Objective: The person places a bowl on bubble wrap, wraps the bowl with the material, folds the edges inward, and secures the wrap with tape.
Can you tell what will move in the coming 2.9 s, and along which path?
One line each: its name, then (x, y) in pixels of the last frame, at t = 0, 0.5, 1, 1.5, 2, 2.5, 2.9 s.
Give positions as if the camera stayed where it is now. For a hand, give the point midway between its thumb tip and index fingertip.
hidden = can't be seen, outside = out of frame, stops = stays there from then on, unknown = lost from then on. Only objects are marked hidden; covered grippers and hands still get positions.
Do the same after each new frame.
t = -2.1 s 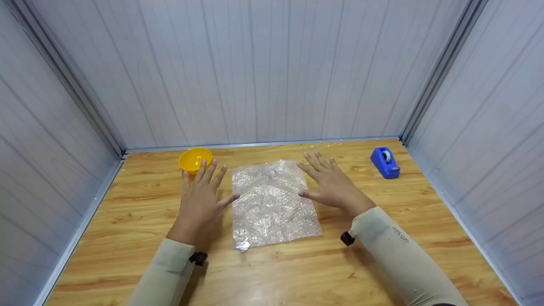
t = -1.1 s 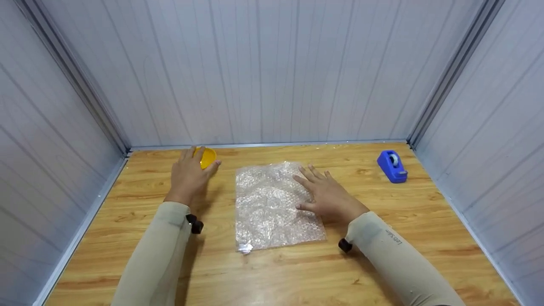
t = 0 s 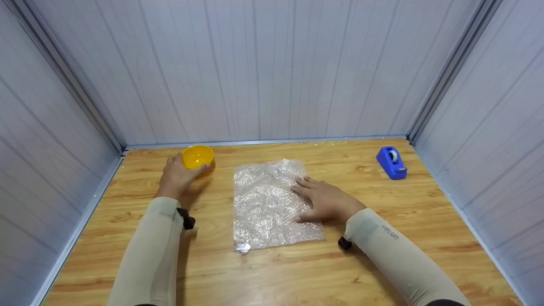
left hand: (193, 157) (195, 157) (198, 157) (196, 156) (198, 159) (200, 159) (205, 160)

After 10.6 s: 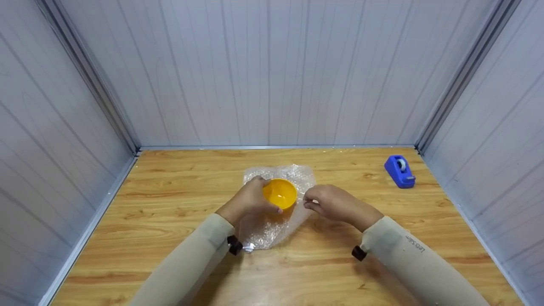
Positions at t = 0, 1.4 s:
right hand: (302, 205) (287, 187)

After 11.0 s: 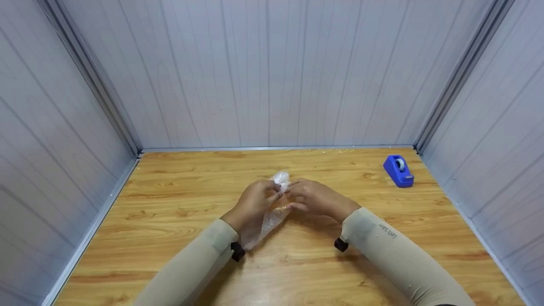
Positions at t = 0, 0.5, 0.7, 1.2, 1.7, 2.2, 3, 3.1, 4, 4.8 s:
left hand: (280, 193) (279, 198) (277, 200) (267, 203) (255, 215) (251, 231) (250, 239) (251, 236) (250, 218) (255, 198)

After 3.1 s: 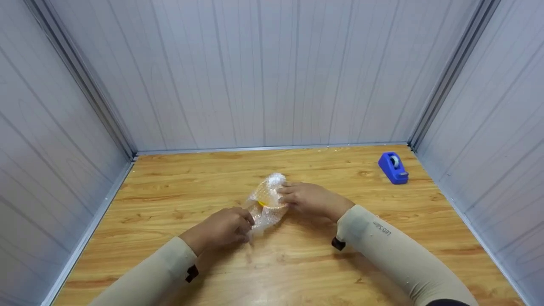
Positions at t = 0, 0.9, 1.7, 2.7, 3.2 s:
left hand: (247, 236) (246, 219) (251, 198) (268, 189) (267, 191)

